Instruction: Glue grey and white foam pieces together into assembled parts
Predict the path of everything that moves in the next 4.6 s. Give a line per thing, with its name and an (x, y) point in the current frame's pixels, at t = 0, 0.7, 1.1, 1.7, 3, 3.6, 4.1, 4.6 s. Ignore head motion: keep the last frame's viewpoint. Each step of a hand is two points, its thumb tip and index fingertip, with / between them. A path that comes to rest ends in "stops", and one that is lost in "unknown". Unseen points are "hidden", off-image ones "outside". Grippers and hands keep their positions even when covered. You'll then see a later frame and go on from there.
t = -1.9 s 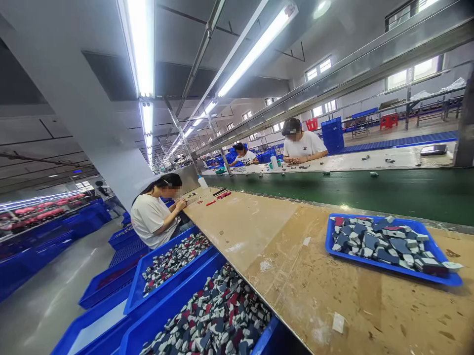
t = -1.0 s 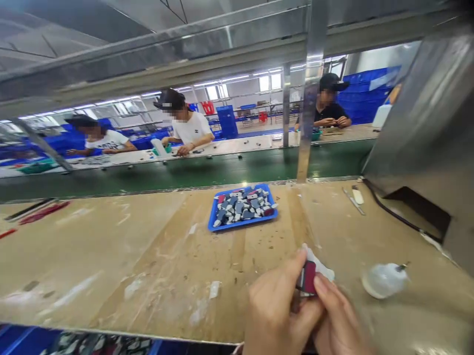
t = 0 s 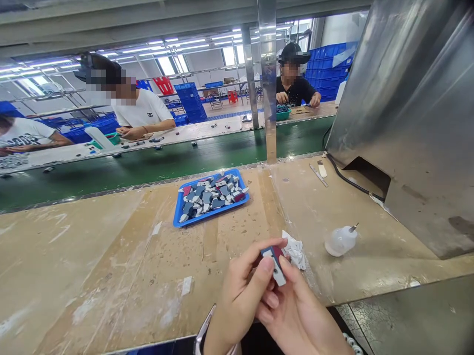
grey, white and maroon foam part: (273, 264) (278, 275) (277, 275) (297, 262) (299, 281) stops
left hand: (272, 256)/(282, 245) (282, 269)/(291, 270) (283, 266)/(290, 275) (304, 299)/(291, 239) (330, 323)/(298, 258) (324, 321)/(293, 261) (325, 314)/(295, 260) (330, 331)/(295, 260)
right hand: (281, 256)/(270, 271) (285, 264)/(275, 288) (286, 265)/(277, 286) (300, 246)/(285, 257) (307, 257)/(288, 277) (295, 255)/(281, 274) unknown

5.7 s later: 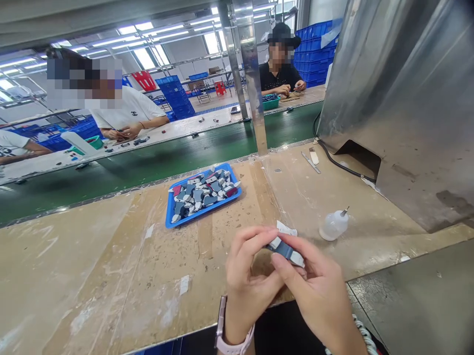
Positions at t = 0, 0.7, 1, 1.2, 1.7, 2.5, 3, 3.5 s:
grey, white and maroon foam part: (285, 250) (270, 306) (269, 301) (268, 299) (272, 310) outside outside outside
left hand: (288, 261)/(276, 234) (248, 245)/(274, 269) (247, 244)/(271, 265) (247, 245)/(270, 265) (264, 252)/(276, 283) (220, 296)/(253, 342) (231, 296)/(263, 339) outside
right hand: (271, 256)/(272, 238) (264, 329)/(259, 303) (263, 324)/(257, 299) (262, 320)/(256, 298) (264, 323)/(258, 306) outside outside outside

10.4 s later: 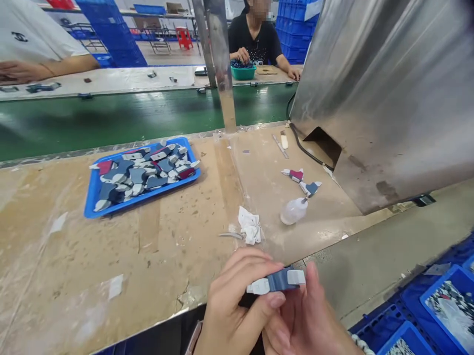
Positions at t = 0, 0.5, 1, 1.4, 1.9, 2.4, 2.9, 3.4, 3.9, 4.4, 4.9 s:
grey, white and maroon foam part: (278, 281) (264, 302) (259, 306) (214, 274) (243, 284) (247, 286) (255, 285) (265, 309) (238, 307) (237, 307) (234, 299)
left hand: (284, 293)/(286, 271) (274, 319)/(275, 287) (267, 326)/(264, 291) (215, 277)/(217, 269) (236, 301)/(239, 302) (201, 312)/(214, 310) (206, 307)/(217, 308) (206, 309)/(216, 309) (230, 306)/(236, 296) (216, 304)/(219, 296) (217, 297)/(222, 291)
right hand: (305, 258)/(290, 339) (293, 285)/(241, 307) (287, 262)/(234, 327) (318, 237)/(331, 234) unknown

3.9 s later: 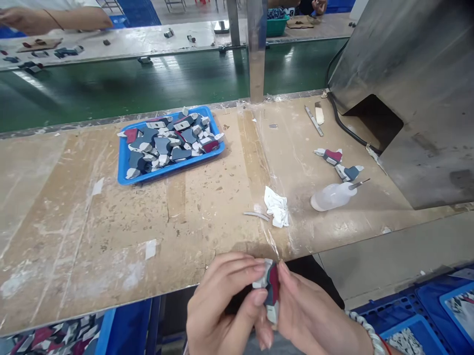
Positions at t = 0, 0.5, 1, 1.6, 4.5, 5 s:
grey, white and maroon foam part: (270, 287) (267, 286) (264, 278) (248, 253) (257, 248) (257, 248)
clear glue bottle with needle tip: (333, 196) (333, 196) (333, 196) (333, 196) hidden (342, 254)
left hand: (260, 284)/(267, 276) (245, 279)/(249, 273) (245, 272)/(252, 268) (256, 260)/(251, 251) (250, 262)/(261, 262) (248, 263)/(261, 263)
right hand: (281, 257)/(255, 301) (263, 307)/(261, 274) (260, 289)/(254, 263) (311, 212)/(339, 178) unknown

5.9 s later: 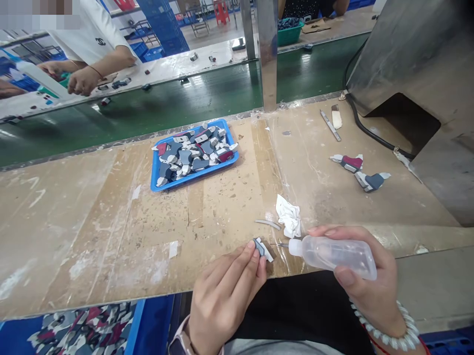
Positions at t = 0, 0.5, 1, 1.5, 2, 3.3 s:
grey, white and maroon foam part: (262, 249) (258, 248) (255, 245) (254, 246) (254, 248) (299, 323)
clear glue bottle with needle tip: (335, 255) (325, 254) (316, 263) (306, 263) (307, 304) (330, 224)
left hand: (259, 258)/(262, 262) (250, 256)/(255, 264) (247, 251)/(251, 262) (247, 250)/(253, 264) (245, 252)/(253, 264) (282, 340)/(286, 302)
right hand: (327, 268)/(328, 240) (302, 248)/(319, 243) (290, 266)/(305, 251) (284, 268)/(293, 252) (280, 314)/(297, 277) outside/(288, 306)

